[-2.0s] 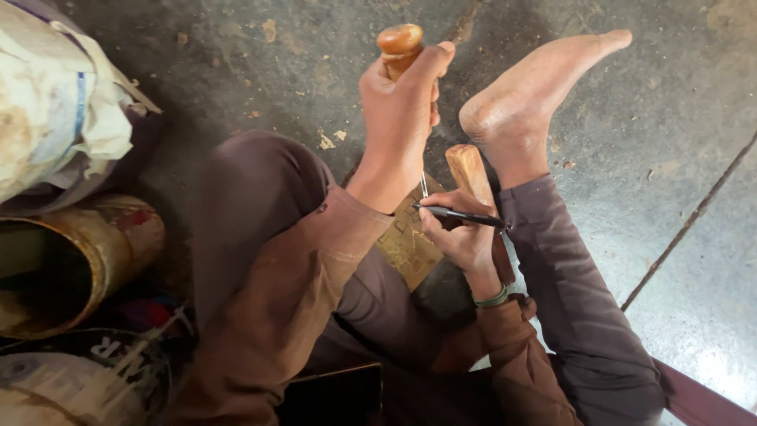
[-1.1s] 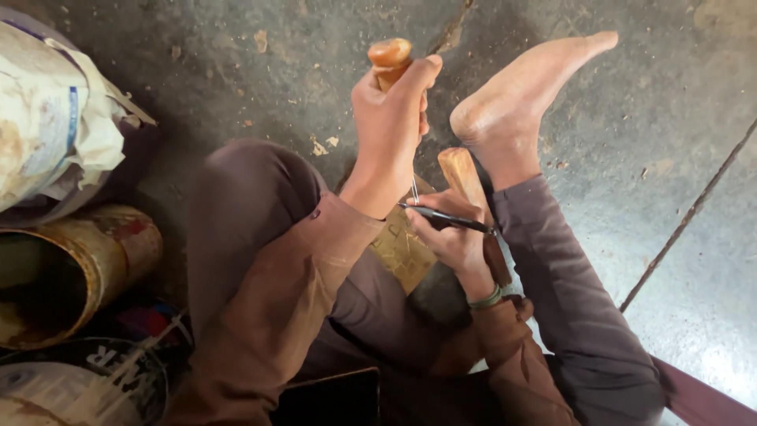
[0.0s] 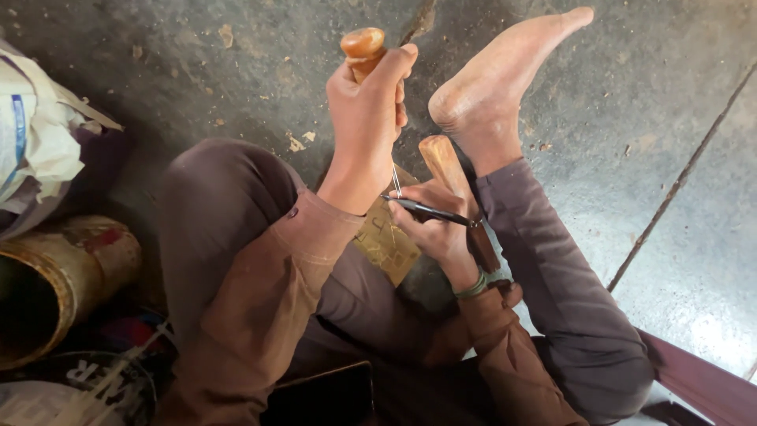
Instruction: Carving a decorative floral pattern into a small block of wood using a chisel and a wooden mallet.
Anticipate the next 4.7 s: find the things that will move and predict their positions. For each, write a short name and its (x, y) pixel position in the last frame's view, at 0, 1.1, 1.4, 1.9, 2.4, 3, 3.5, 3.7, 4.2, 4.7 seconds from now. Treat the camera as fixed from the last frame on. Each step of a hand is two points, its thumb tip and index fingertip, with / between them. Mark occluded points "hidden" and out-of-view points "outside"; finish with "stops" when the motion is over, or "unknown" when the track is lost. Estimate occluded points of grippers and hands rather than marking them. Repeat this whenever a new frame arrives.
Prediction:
wooden-handled chisel: (378, 109) (375, 102) (374, 106) (375, 109) (374, 108) (401, 125) (423, 137) (429, 139) (454, 166) (453, 229)
black pen: (432, 211) (457, 208) (472, 211) (442, 218) (445, 212) (465, 196) (483, 181) stops
flat wooden mallet: (461, 200) (461, 200) (461, 200) (461, 200) (461, 200) (461, 200) (461, 200) (460, 202) (518, 230) (531, 299)
left hand: (406, 50)/(398, 73) (402, 41)/(389, 66) (399, 40)/(386, 68) (400, 42)/(389, 68) (399, 43)/(388, 69) (444, 76)/(424, 96) (465, 117)/(451, 128) (474, 127)/(459, 134) (508, 166)/(482, 171) (496, 269)/(478, 242)
right hand: (393, 203)/(398, 192) (421, 203)/(422, 192) (440, 204)/(441, 190) (409, 205)/(412, 195) (410, 201)/(412, 194) (470, 208)/(480, 212) (487, 220)/(501, 200) (459, 239)/(485, 213) (485, 259)/(492, 248) (478, 327)/(485, 312)

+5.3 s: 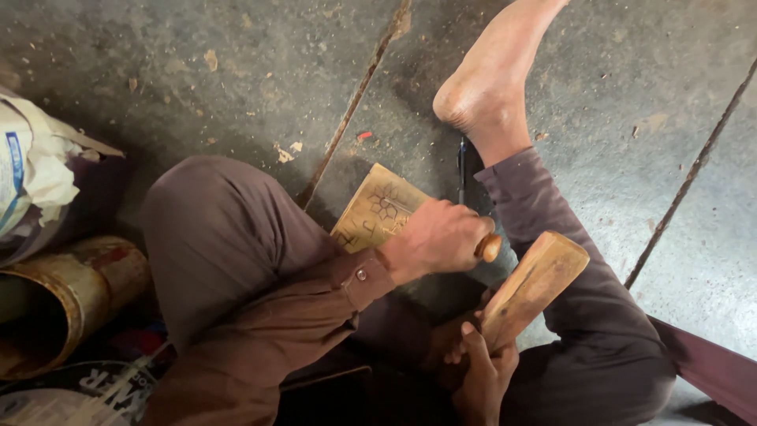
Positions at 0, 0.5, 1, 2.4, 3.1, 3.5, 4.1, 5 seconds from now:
wooden-handled chisel: (447, 230) (447, 229) (447, 229) (440, 228) (440, 228) (439, 230) (440, 214) (443, 229)
flat wooden mallet: (525, 296) (519, 299) (517, 295) (514, 301) (517, 299) (516, 302) (499, 291) (526, 287)
left hand: (477, 253)/(482, 239) (475, 259)/(479, 238) (482, 253)/(479, 241) (466, 257)/(466, 250) (465, 256)/(472, 243) (467, 257)/(474, 243) (477, 237)/(477, 219) (473, 241)/(476, 229)
right hand: (465, 326)/(474, 311) (460, 327)/(468, 318) (459, 327)/(467, 314) (455, 330)/(468, 316) (456, 328)/(466, 315) (456, 329)/(466, 317) (454, 319)/(489, 298) (466, 318)/(484, 301)

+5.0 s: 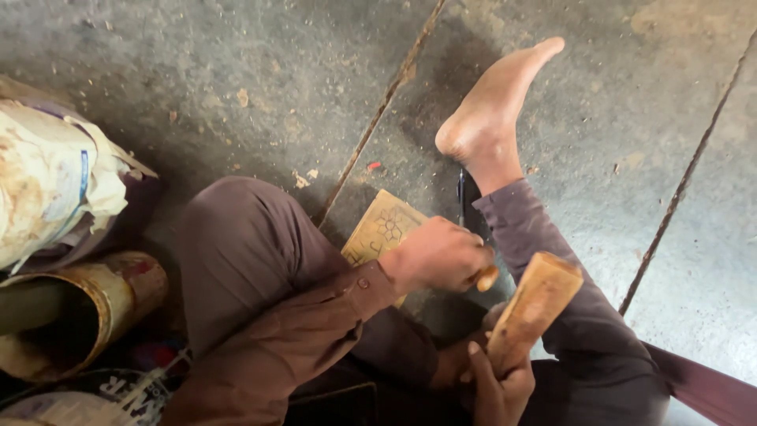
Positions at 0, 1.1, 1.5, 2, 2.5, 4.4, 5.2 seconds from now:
wooden-handled chisel: (450, 260) (363, 197) (426, 242) (433, 248) (433, 249) hidden hidden
flat wooden mallet: (528, 317) (544, 315) (538, 305) (543, 307) (544, 309) hidden hidden
small wood block with floral pattern: (387, 240) (380, 260) (373, 257) stops
left hand: (477, 271)/(479, 261) (366, 215)/(365, 201) (453, 258)/(458, 242) (466, 264)/(467, 245) (464, 267)/(467, 248) unknown
right hand: (472, 347)/(489, 331) (490, 340)/(498, 328) (484, 330)/(492, 315) (486, 332)/(498, 317) (485, 333)/(497, 321) outside outside

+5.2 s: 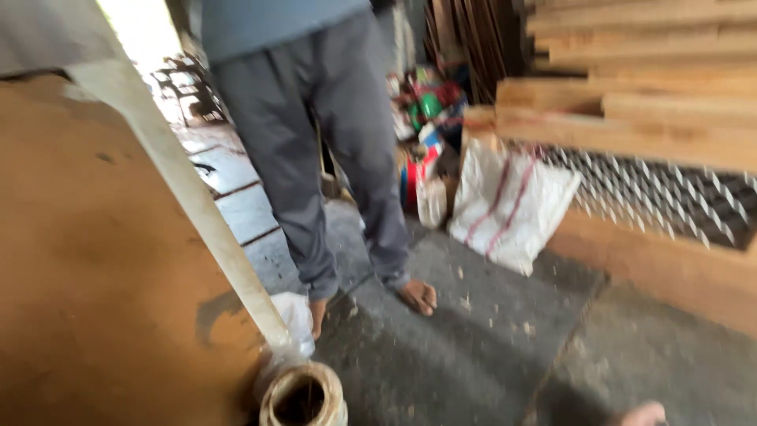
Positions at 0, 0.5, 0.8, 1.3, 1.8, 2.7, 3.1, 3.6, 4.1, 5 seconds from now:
right hand: (649, 300)/(639, 294) (608, 327)/(599, 323) outside outside outside outside outside outside outside outside

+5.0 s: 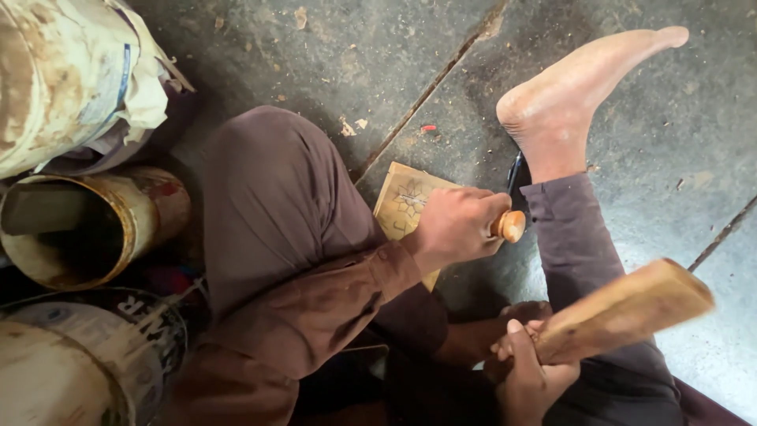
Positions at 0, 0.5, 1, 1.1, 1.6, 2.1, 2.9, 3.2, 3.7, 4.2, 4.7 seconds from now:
wooden-handled chisel: (466, 214) (472, 221) (479, 225) (478, 224) (474, 218) (470, 209) (466, 197) (466, 190) (453, 162) (456, 167) (454, 159)
flat wooden mallet: (609, 317) (595, 299) (596, 302) (596, 302) (599, 309) (540, 284) (606, 264) (581, 237) (594, 204) (557, 200) (587, 170)
left hand: (502, 233)/(498, 218) (504, 246)/(507, 223) (512, 252)/(514, 228) (512, 250)/(516, 228) (510, 242)/(510, 220) (507, 230)/(503, 210) (504, 207)/(499, 194) (507, 196)/(497, 180) (501, 172)/(485, 153) (472, 173)/(464, 157) (477, 160)/(468, 147)
right hand: (499, 321)/(521, 314) (518, 320)/(534, 318) (517, 322)/(535, 316) (517, 322)/(534, 317) (516, 323)/(533, 321) (503, 316)/(520, 310) (527, 292)/(543, 290) (544, 274)/(571, 264) (534, 248)/(555, 242) (552, 240)/(573, 223) (553, 229)/(573, 215)

